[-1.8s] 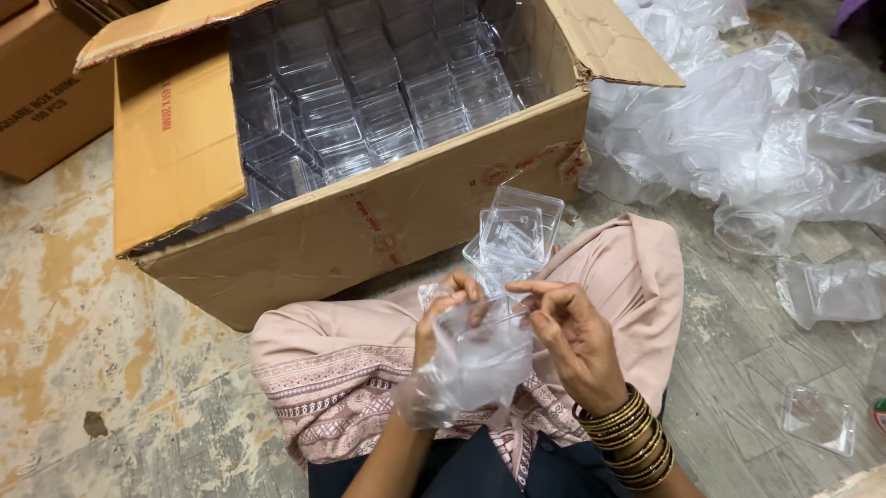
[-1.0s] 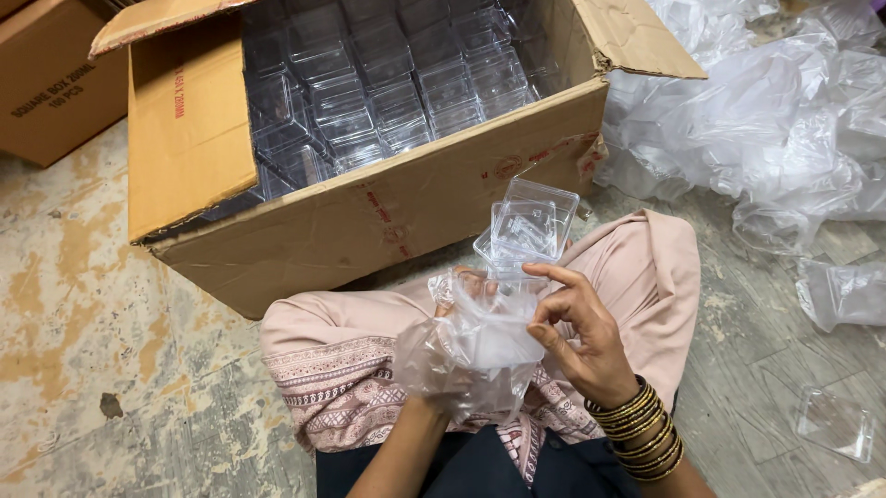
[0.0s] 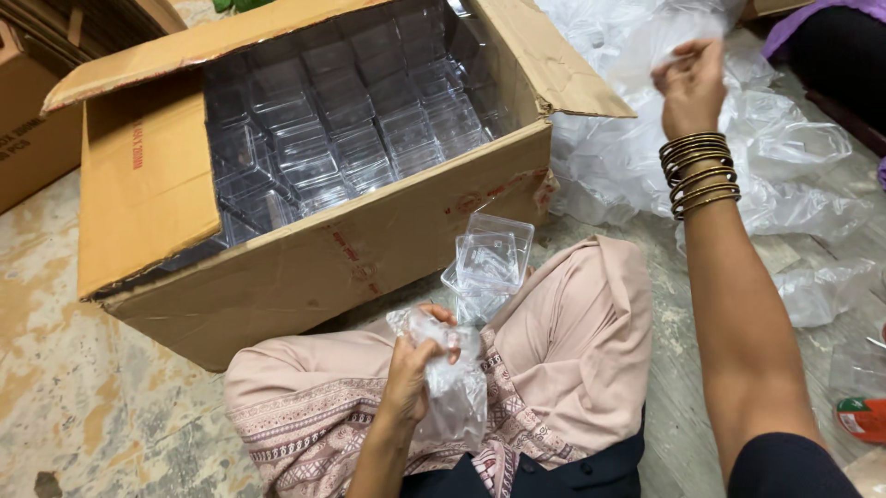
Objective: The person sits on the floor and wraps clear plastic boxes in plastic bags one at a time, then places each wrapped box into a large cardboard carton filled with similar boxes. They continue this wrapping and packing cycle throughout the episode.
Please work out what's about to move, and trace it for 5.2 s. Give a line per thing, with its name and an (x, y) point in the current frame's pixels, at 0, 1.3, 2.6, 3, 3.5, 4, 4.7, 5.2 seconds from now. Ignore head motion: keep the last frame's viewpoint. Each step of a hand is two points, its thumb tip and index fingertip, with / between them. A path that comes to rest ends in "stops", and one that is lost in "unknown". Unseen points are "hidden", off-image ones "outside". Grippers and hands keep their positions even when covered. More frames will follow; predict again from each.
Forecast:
bunch of thin plastic bags: (450, 380) (451, 399) (449, 400) (451, 398) (466, 390) (396, 283) (445, 388) (456, 368)
clear plastic box: (501, 242) (501, 242) (501, 242) (501, 242) (501, 242) (488, 243) (478, 327) (485, 324)
thin clear plastic bag: hidden hidden hidden hidden (510, 343) (492, 296) (476, 342) (485, 344)
left hand: (442, 348)/(442, 320) (460, 333)/(457, 329) (450, 335)/(453, 327) (463, 340)/(465, 329) (476, 353)/(470, 343) (499, 256)/(479, 197) (462, 293)/(472, 276) (462, 298)/(470, 295)
right hand: (677, 69)/(681, 49) (482, 338)/(480, 334) (477, 340)/(482, 337) (485, 329)/(479, 328) (552, 308)/(543, 286) (524, 285)/(524, 264) (519, 301)/(498, 293) (516, 310)/(502, 281)

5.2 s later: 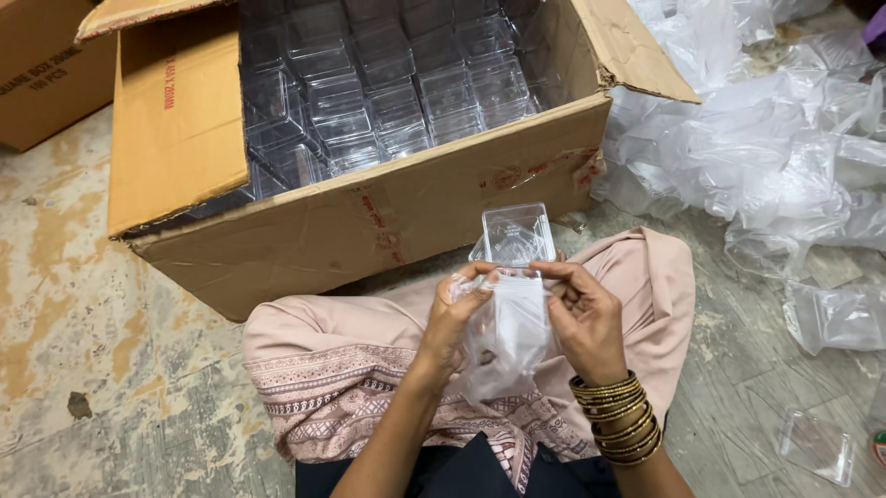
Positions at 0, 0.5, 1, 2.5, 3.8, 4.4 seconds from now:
bunch of thin plastic bags: (479, 353) (482, 377) (471, 332) (477, 337) (479, 387) (423, 245)
clear plastic box: (515, 311) (509, 315) (627, 214) hidden hidden hidden
thin clear plastic bag: (512, 332) (505, 343) (638, 216) hidden hidden hidden
thin clear plastic bag: hidden hidden hidden hidden (535, 326) (519, 273)
left hand: (493, 282)/(501, 278) (485, 301)/(491, 304) (475, 304)/(479, 287) (487, 303)/(480, 300) (491, 325)/(490, 336) (513, 232)/(495, 192)
right hand: (549, 300)/(538, 268) (534, 316)/(524, 293) (731, 199)/(715, 213) (499, 317)/(496, 312) (569, 280)/(555, 282) (553, 258)/(550, 236)

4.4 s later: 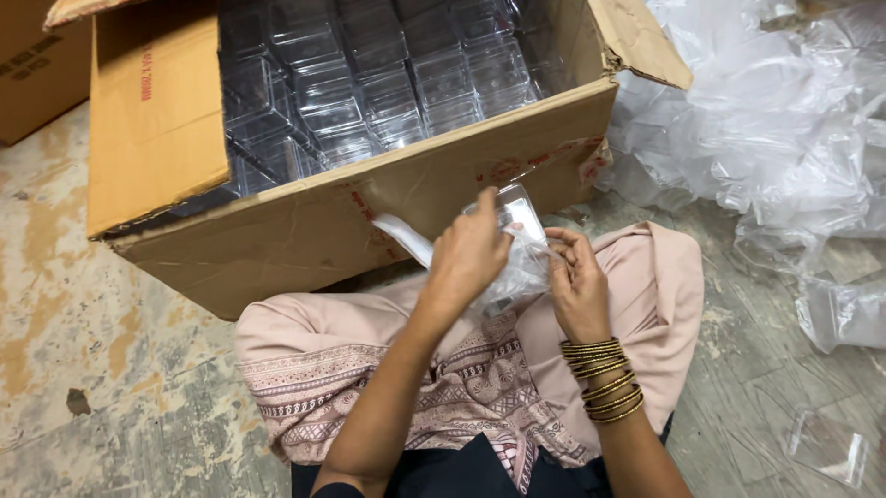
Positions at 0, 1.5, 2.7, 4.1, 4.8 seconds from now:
bunch of thin plastic bags: (415, 245) (479, 318) (465, 281) (456, 288) (453, 313)
clear plastic box: (515, 228) (638, 212) hidden hidden hidden
thin clear plastic bag: (516, 274) (647, 214) hidden hidden hidden
left hand: (511, 231)/(491, 188) (475, 287)/(483, 280) (444, 277)/(451, 269) (424, 302)/(441, 315) (456, 309)/(456, 294)
right hand: (553, 258)/(550, 235) (753, 164)/(728, 183) (503, 277)/(497, 275) (498, 303)/(495, 290) (460, 319)/(481, 285)

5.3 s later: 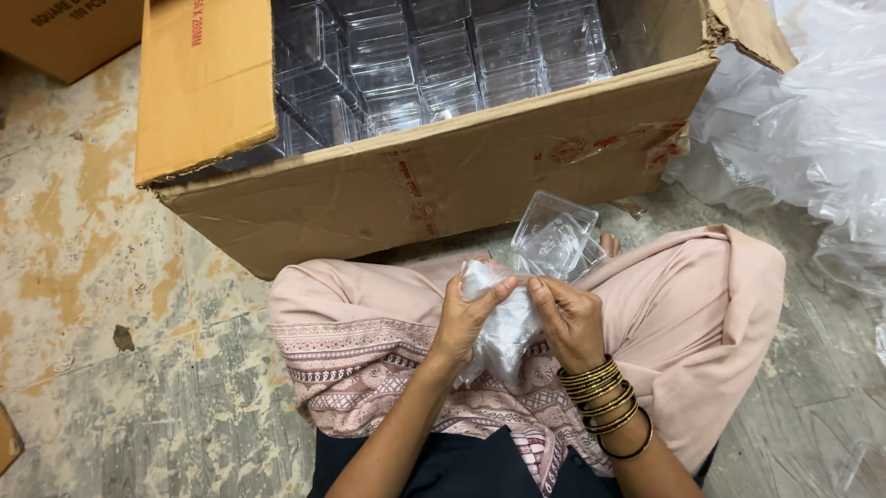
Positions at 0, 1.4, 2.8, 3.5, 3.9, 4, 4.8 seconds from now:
bunch of thin plastic bags: (501, 321) (516, 271) (496, 312) (502, 300) (502, 298) (502, 299) (509, 299)
clear plastic box: (555, 231) (555, 236) (668, 205) hidden hidden hidden hidden
thin clear plastic bag: hidden (539, 271) (681, 207) hidden hidden hidden hidden
left hand: (509, 282)/(506, 276) (555, 226)/(533, 199) (518, 256)/(526, 272) (508, 259)/(514, 251) (504, 252)/(506, 250) stops
right hand: (536, 283)/(527, 280) (574, 275)/(583, 240) (793, 202)/(763, 215) (525, 270)/(533, 246) (519, 270)/(522, 265) (518, 271)/(521, 263) (533, 262)/(531, 250)

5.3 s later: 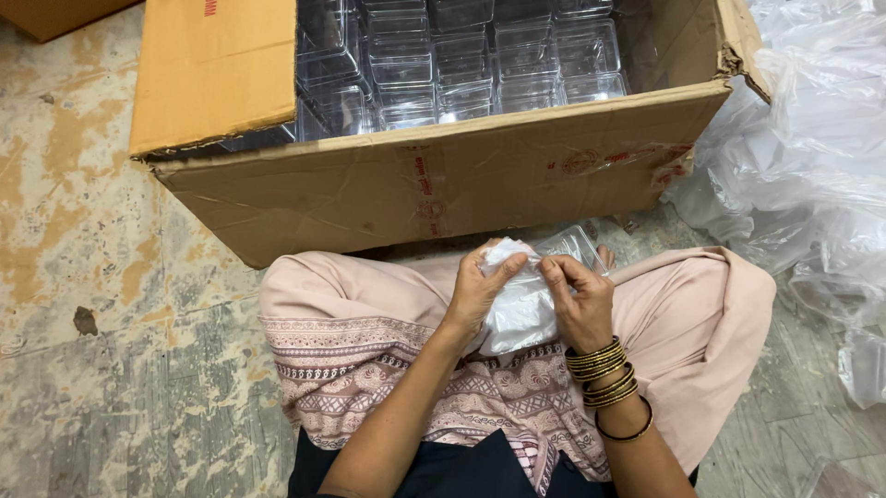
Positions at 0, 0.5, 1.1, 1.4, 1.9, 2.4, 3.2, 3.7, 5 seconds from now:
bunch of thin plastic bags: (518, 304) (515, 301) (478, 312) (479, 294) (503, 301) (493, 299) (496, 301) (493, 303) (492, 293)
clear plastic box: (570, 252) (570, 252) (543, 258) (531, 262) (521, 258) stops
left hand: (520, 261)/(516, 257) (523, 263)/(517, 262) (496, 261)/(490, 272) (480, 246)/(480, 254) (506, 263)/(504, 263) (509, 264)/(506, 262) (508, 263)/(509, 259) (500, 259)/(502, 263) (493, 251)/(493, 257)
right hand: (539, 266)/(537, 266) (546, 261)/(541, 257) (545, 234)/(578, 225) (523, 243)/(557, 224) (527, 270)/(526, 274) (526, 272)/(523, 270) (522, 268)/(526, 271) (521, 274)/(526, 278) (537, 262)/(537, 253)

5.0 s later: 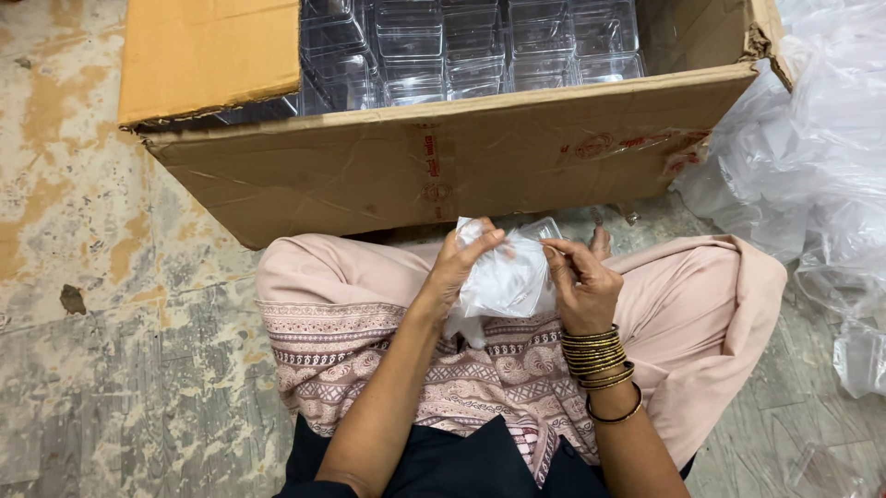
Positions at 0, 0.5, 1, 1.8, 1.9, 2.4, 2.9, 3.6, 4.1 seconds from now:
bunch of thin plastic bags: (501, 279) (499, 285) (500, 287) (489, 309) (488, 324) (527, 287) (494, 281) (454, 278) (512, 278)
clear plastic box: (539, 242) (539, 242) (539, 242) (539, 242) (539, 242) (540, 246) (516, 260) (546, 283) (837, 118)
thin clear plastic bag: hidden hidden hidden (540, 275) (560, 295) (545, 278) (514, 274) (536, 281) (817, 118)
left hand: (504, 237)/(502, 242) (515, 251)/(508, 246) (517, 249)/(515, 251) (521, 271)/(525, 267) (529, 291)/(536, 280) (524, 254)/(517, 215) (504, 233)/(507, 233) (515, 248)/(524, 258) (511, 257)/(528, 236)
right hand: (549, 249)/(550, 239) (541, 251)/(541, 245) (534, 257)/(540, 249) (570, 245)/(567, 240) (599, 246)/(595, 231) (570, 271)/(572, 252) (551, 259)/(543, 232) (600, 265)/(596, 266) (822, 109)/(860, 81)

